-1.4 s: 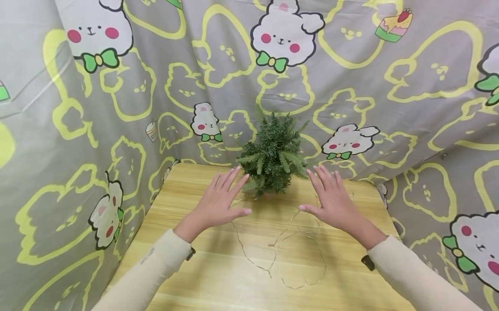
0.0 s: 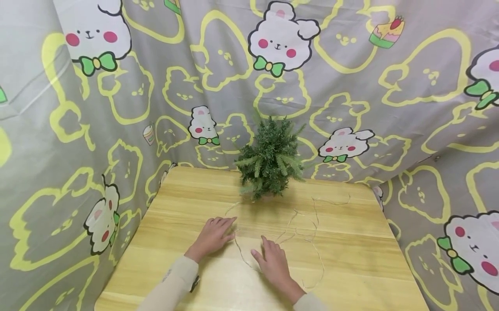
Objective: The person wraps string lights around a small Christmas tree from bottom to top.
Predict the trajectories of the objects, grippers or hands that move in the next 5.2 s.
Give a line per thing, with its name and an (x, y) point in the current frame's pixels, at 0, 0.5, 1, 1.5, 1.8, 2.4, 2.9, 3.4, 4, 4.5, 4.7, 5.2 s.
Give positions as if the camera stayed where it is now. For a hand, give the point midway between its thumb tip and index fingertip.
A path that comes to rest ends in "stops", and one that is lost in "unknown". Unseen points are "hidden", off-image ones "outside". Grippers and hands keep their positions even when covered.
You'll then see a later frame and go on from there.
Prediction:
thin wire string lights: (285, 237) (285, 237) (283, 239) (283, 239) (283, 238) (282, 238) (288, 231) (290, 221) (282, 208) (290, 194) (296, 192) (315, 194)
left hand: (235, 228) (235, 229) (232, 231) (230, 234) (230, 235) (234, 237) (234, 230) (226, 213) (219, 186) (225, 172) (230, 172) (243, 179)
right hand: (257, 245) (248, 262) (248, 265) (253, 263) (261, 254) (287, 240) (298, 232) (301, 224) (288, 214) (303, 204) (316, 202) (344, 199)

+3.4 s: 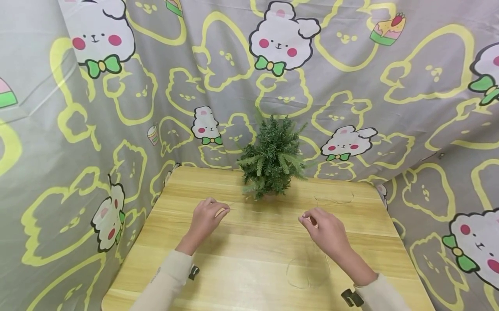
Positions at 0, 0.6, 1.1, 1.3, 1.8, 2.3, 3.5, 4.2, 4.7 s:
thin wire string lights: (288, 218) (281, 204) (290, 192) (296, 190) (313, 190) (317, 191) (320, 195) (320, 195) (329, 193)
left hand: (229, 212) (222, 185) (228, 171) (233, 171) (245, 178) (254, 186) (315, 189) (312, 194) (309, 194)
right hand: (302, 222) (289, 211) (304, 202) (317, 199) (346, 197) (352, 193) (329, 197) (329, 197) (357, 196)

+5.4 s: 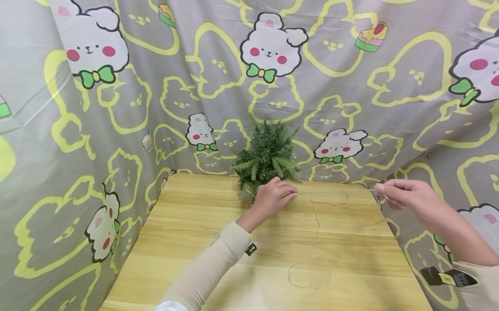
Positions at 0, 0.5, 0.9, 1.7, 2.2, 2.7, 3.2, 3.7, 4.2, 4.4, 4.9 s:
thin wire string lights: (331, 192) (340, 188) (345, 185) (358, 183) (355, 180) (363, 160) (358, 142) (358, 127) (353, 127) (346, 128) (333, 129)
left hand: (299, 195) (297, 195) (297, 195) (302, 194) (323, 179) (358, 156) (351, 134) (345, 112) (336, 101) (331, 102) (315, 104)
right hand: (386, 196) (429, 187) (457, 172) (456, 159) (420, 150) (385, 146) (368, 146) (359, 143) (353, 148) (349, 151) (342, 154)

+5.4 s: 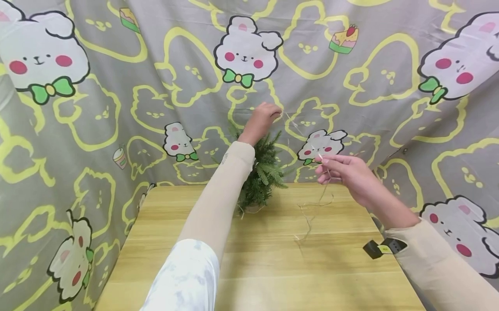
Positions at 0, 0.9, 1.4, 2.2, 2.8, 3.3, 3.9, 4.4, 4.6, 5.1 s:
thin wire string lights: (304, 138) (297, 137) (306, 132) (276, 140) (250, 141) (230, 148) (219, 160) (220, 161) (221, 162) (225, 181)
left hand: (283, 113) (270, 109) (278, 109) (255, 110) (237, 112) (227, 116) (223, 130) (217, 140) (214, 148) (224, 179)
right hand: (319, 161) (319, 157) (332, 150) (297, 158) (257, 156) (228, 165) (218, 186) (224, 193) stops

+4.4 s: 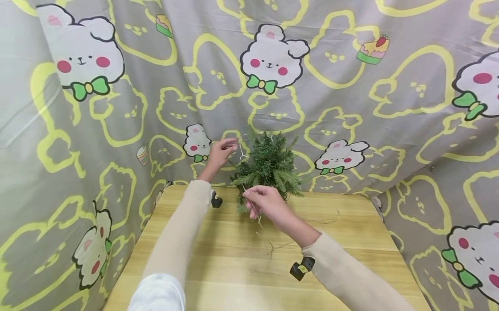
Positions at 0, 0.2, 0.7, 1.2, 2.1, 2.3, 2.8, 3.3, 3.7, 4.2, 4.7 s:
thin wire string lights: (241, 164) (242, 165) (245, 184) (246, 190) (276, 192) (278, 192) (284, 196) (285, 201) (291, 195) (300, 186) (304, 180)
left hand: (237, 143) (235, 151) (244, 182) (237, 185) (228, 181) (226, 181) (239, 186) (251, 186) (277, 170) (312, 157) (326, 159)
right hand: (243, 196) (245, 197) (245, 196) (253, 202) (342, 212) (358, 213) (389, 216) (382, 199) (360, 171) (330, 164) (327, 162)

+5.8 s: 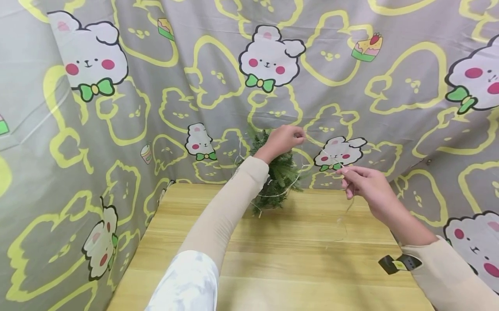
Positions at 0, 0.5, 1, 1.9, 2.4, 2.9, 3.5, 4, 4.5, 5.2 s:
thin wire string lights: (299, 174) (301, 176) (302, 174) (302, 167) (295, 154) (281, 157) (262, 167) (256, 170) (259, 176) (275, 176)
left hand: (307, 139) (320, 143) (332, 144) (311, 126) (285, 112) (274, 123) (254, 134) (250, 139) (250, 152) (271, 176)
right hand: (340, 172) (339, 158) (331, 153) (326, 169) (307, 179) (293, 185) (267, 196) (261, 203) (271, 199) (290, 174)

